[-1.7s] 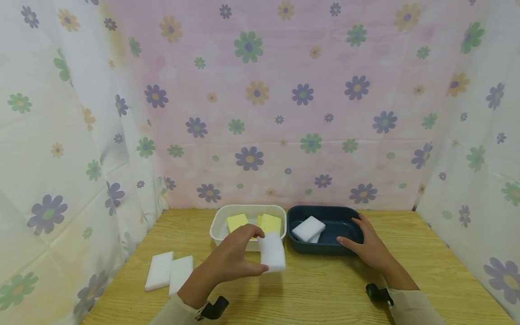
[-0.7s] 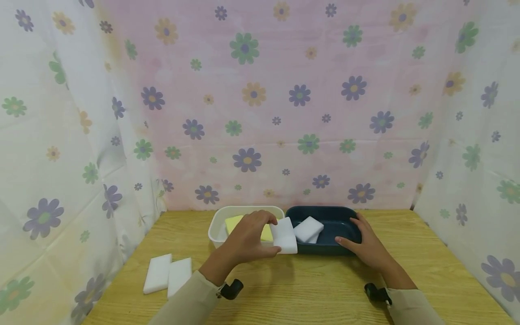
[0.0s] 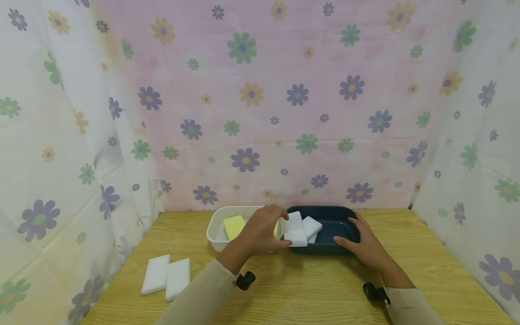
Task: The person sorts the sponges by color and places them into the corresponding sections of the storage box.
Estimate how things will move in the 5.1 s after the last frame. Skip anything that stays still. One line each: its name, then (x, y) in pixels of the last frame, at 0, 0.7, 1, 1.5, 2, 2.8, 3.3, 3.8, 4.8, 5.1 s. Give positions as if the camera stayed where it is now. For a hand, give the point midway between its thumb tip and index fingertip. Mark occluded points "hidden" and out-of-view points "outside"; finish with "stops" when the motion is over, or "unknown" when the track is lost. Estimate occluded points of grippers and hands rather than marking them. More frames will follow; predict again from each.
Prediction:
white rectangular sponge: (294, 229) (302, 227) (307, 227) (314, 224) (322, 226) (342, 233) stops
left hand: (285, 231) (293, 229) (298, 231) (305, 230) (313, 231) (317, 235) (305, 234) (278, 237) (207, 252) (188, 254)

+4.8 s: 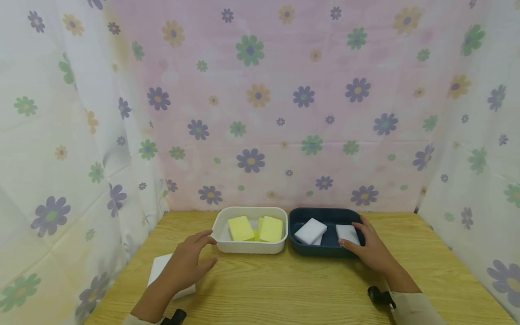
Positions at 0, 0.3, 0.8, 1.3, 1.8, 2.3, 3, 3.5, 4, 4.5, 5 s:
white rectangular sponge: (186, 290) (186, 290) (186, 290) (183, 277) (190, 278) (206, 279) (217, 282) (220, 284) (227, 286) (238, 284) (251, 285)
white rectangular sponge: (158, 269) (162, 269) (168, 268) (169, 271) (172, 273) hidden hidden hidden hidden hidden hidden
left hand: (213, 252) (193, 253) (176, 265) (177, 271) (185, 273) (201, 274) (210, 273) (212, 278) (216, 277) (224, 274) (234, 273)

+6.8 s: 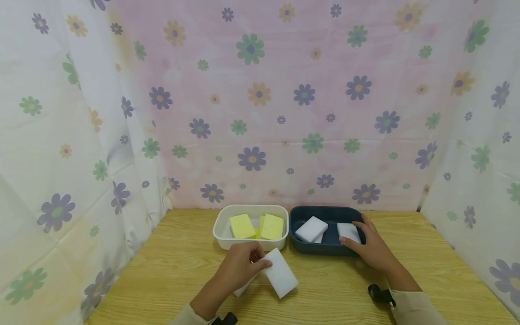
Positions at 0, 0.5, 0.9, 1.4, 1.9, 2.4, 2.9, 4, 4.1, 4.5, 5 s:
white rectangular sponge: (279, 273) (289, 264) (292, 258) (300, 246) (302, 235) (301, 228) (315, 228) (337, 223) (337, 222) (339, 221) (342, 223)
white rectangular sponge: (243, 287) (243, 275) stops
left hand: (263, 262) (270, 253) (273, 246) (277, 239) (281, 226) (286, 228) (299, 230) (327, 223) stops

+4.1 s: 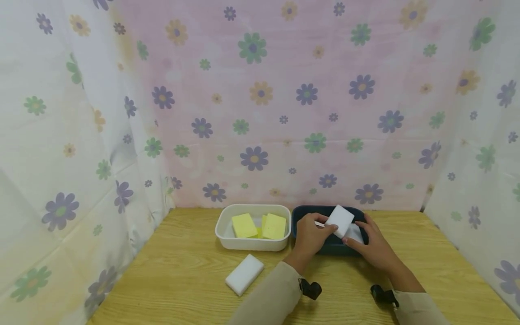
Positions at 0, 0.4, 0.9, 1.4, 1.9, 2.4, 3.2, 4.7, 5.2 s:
white rectangular sponge: (340, 222) (341, 221) (344, 223) (343, 226) (344, 229) (347, 229) (348, 228) (352, 229) (353, 229)
left hand: (328, 224) (328, 225) (326, 226) (326, 228) (330, 233) (331, 236) (329, 236) (334, 233) (333, 233)

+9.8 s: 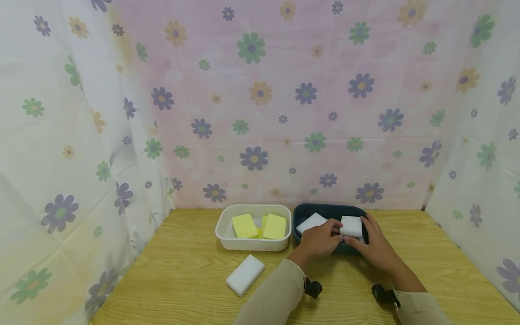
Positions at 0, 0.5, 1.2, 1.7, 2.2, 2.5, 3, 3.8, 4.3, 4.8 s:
white rectangular sponge: (245, 275) (245, 275) (245, 275) (245, 275) (245, 275) (245, 275) (243, 274) (247, 275) (252, 279) (255, 284)
left hand: (338, 231) (342, 235) (324, 231) (289, 240) (268, 246) (259, 251) (247, 263) (244, 277) (249, 281) (249, 287)

